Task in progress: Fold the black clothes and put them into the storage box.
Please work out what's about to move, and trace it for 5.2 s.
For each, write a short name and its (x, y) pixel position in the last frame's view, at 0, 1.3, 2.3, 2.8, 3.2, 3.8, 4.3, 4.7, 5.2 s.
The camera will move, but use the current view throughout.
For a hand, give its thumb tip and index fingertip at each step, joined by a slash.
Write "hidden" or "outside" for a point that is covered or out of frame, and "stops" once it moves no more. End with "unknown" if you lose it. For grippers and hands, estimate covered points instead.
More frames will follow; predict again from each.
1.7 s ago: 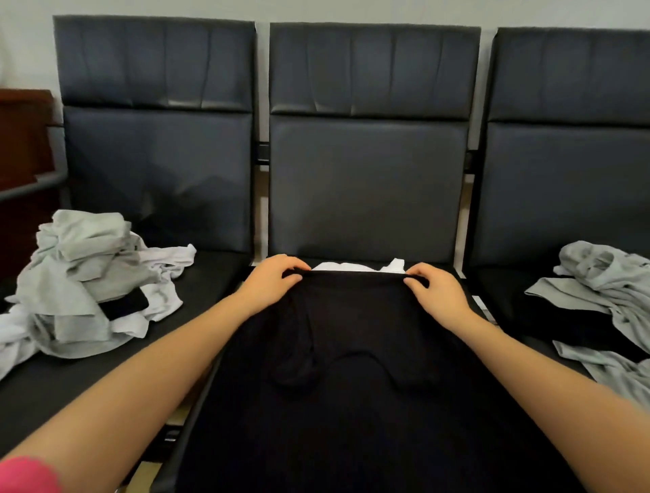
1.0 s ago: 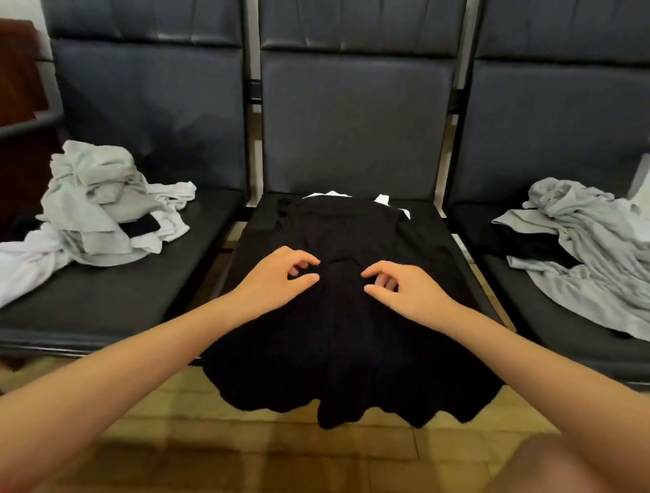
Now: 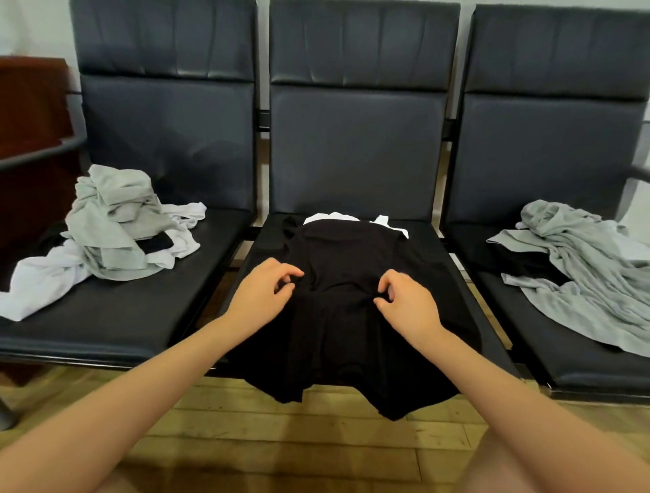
black shirt: (347, 310) (346, 298) (353, 295) (351, 302) (347, 305) (353, 317) (356, 292) (349, 276) (352, 273)
left hand: (289, 286)/(301, 275) (296, 334)/(311, 324) (315, 326)/(323, 322) (291, 308)/(312, 302) (254, 265)/(273, 263) (234, 282)/(246, 280) (238, 238)/(257, 235) (257, 209)/(266, 209) (267, 276)/(250, 255)
right hand: (374, 298)/(381, 293) (349, 333)/(344, 325) (354, 315)/(346, 317) (370, 333)/(360, 324) (427, 309)/(419, 310) (467, 311)/(465, 312) (452, 237)/(438, 238) (427, 228)/(424, 221) (442, 281)/(460, 276)

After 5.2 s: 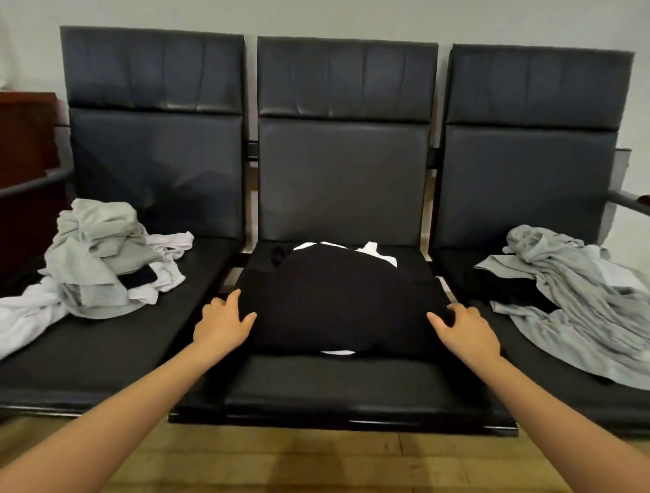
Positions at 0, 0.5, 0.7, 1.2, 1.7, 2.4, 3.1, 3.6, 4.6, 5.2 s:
black shirt: (340, 305) (347, 326) (346, 330) (350, 327) (346, 327) (321, 330) (343, 334) (340, 326) (331, 329) (303, 324)
left hand: (252, 311)/(236, 288) (220, 339)/(226, 324) (225, 353)/(230, 329) (272, 334)/(275, 305) (320, 336)/(321, 310) (293, 313)/(302, 301) (340, 301)/(340, 281) (316, 276)/(322, 268) (315, 292)/(312, 272) (267, 294)/(275, 283)
right hand: (432, 313)/(449, 306) (485, 344)/(483, 331) (481, 360)/(478, 347) (430, 330)/(457, 312) (450, 317)/(450, 303) (353, 324)/(354, 298) (387, 326)/(384, 315) (373, 289)/(377, 261) (371, 291)/(385, 289) (328, 279)/(337, 260)

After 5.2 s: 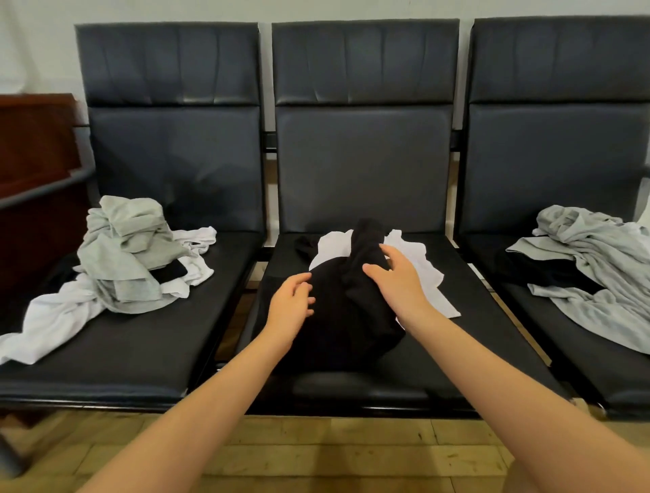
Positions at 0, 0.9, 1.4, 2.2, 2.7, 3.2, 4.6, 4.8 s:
black shirt: (340, 310) (322, 315) (291, 333) (289, 333) (306, 349) (357, 343) (58, 380) outside
left hand: (302, 281)/(308, 270) (298, 305)/(296, 288) (263, 296)/(262, 293) (260, 301)/(256, 281) (275, 287)/(273, 267) (325, 314)/(329, 294) outside outside
right hand: (365, 263)/(371, 245) (336, 291)/(337, 278) (316, 296)/(310, 286) (309, 331)/(313, 297) (319, 345)/(310, 310) (386, 315)/(383, 305) (120, 313)/(118, 285) outside

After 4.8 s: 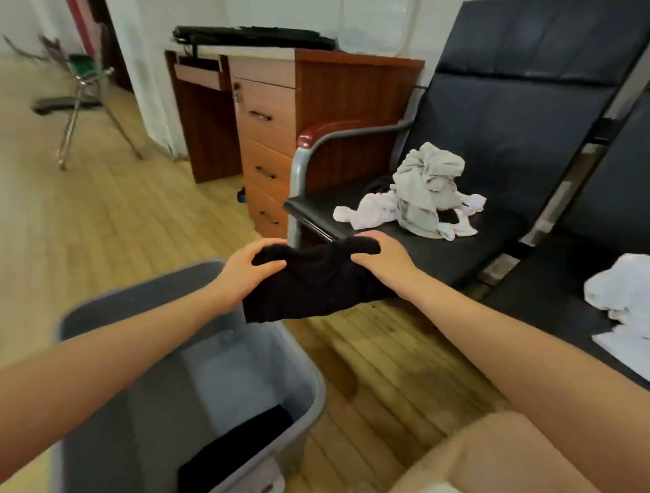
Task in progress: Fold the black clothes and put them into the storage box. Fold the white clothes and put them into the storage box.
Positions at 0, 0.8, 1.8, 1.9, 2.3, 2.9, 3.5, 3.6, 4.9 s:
black shirt: (315, 280) (232, 443) hidden hidden hidden hidden hidden hidden hidden
white shirt: (625, 300) (625, 300) (625, 300) (625, 300) (625, 300) outside outside outside outside
left hand: (285, 263)/(291, 243) (205, 431)/(208, 411) (456, 254)/(464, 249) (510, 261)/(519, 257) (592, 301)/(590, 286) (615, 258)/(613, 249) (540, 295)/(554, 295) (526, 299)/(541, 298) (607, 256)/(623, 252)
right hand: (351, 255)/(350, 241) (256, 390)/(250, 376) (546, 292)/(543, 282) (619, 316)/(615, 309) outside outside outside outside outside

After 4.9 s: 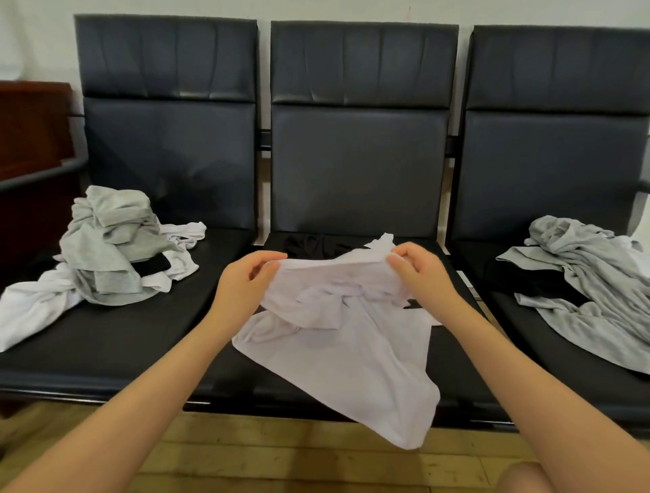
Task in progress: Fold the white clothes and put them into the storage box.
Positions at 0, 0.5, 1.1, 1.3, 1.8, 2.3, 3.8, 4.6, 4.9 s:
white shirt: (345, 330) (349, 324) (341, 333) (343, 353) (339, 341) (345, 343) (358, 342) (363, 340) (360, 324)
left hand: (275, 260)/(285, 251) (265, 238)/(272, 227) (244, 280)/(254, 270) (264, 322)/(268, 313) (264, 287)/(274, 279) (255, 283)/(266, 279) (284, 310)/(295, 309) (316, 245)/(324, 239) (270, 232)/(278, 224)
right hand: (389, 255)/(386, 259) (417, 233)/(410, 233) (362, 264)/(354, 265) (298, 322)/(288, 310) (350, 262)/(345, 268) (368, 291)/(359, 283) (393, 285)/(381, 271) (403, 298)/(399, 302) (437, 242)/(428, 243)

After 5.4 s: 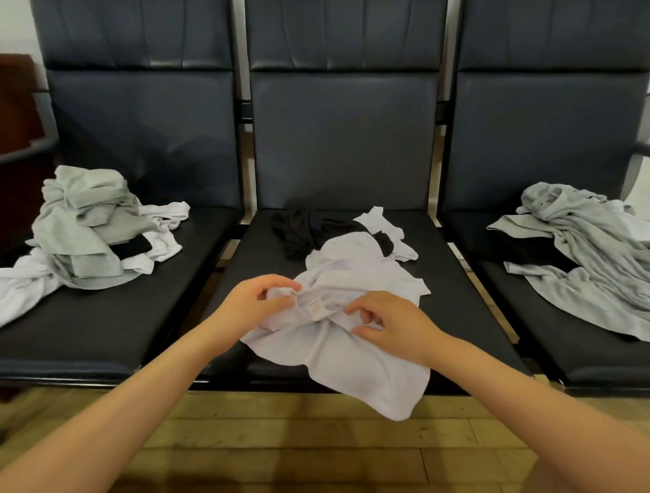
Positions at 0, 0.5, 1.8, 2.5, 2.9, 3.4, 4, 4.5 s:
white shirt: (345, 330) (338, 328) (341, 327) (329, 141) (350, 14) (340, 249) (344, 289) (345, 309)
left hand: (292, 296)/(303, 288) (273, 300)/(284, 293) (268, 291)/(272, 274) outside outside (278, 128)/(284, 130) (293, 214)/(286, 203) (310, 290)/(300, 270)
right hand: (351, 327)/(344, 315) (355, 318)/(351, 311) (372, 300)/(379, 298) outside outside (401, 145)/(396, 149) (365, 211)/(368, 204) (365, 281)/(385, 261)

